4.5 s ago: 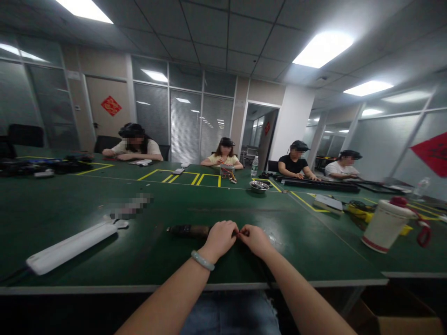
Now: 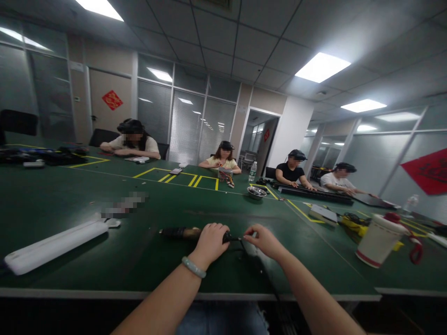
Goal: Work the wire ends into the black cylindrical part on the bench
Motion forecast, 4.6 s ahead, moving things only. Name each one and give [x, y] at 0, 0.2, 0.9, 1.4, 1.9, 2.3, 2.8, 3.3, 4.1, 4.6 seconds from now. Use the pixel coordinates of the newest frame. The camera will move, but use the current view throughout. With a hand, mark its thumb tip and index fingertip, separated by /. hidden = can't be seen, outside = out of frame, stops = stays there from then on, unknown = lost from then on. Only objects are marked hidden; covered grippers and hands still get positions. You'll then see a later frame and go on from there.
black cylindrical corded electric screwdriver: [196, 234] [197, 234] [196, 233] [192, 242] [194, 242] [198, 238] [196, 242] stops
left hand: [229, 243]/[229, 235] [230, 243]/[230, 234] [230, 233]/[228, 234] [229, 251]/[229, 239] [228, 243]/[232, 237] [234, 243]/[233, 239] [232, 246]/[234, 241] [231, 246]/[233, 243] stops
right hand: [244, 240]/[245, 238] [248, 259]/[247, 256] [249, 273]/[246, 269] [261, 251]/[260, 249] [238, 250]/[238, 246] [239, 244]/[240, 242] [241, 246]/[241, 245] stops

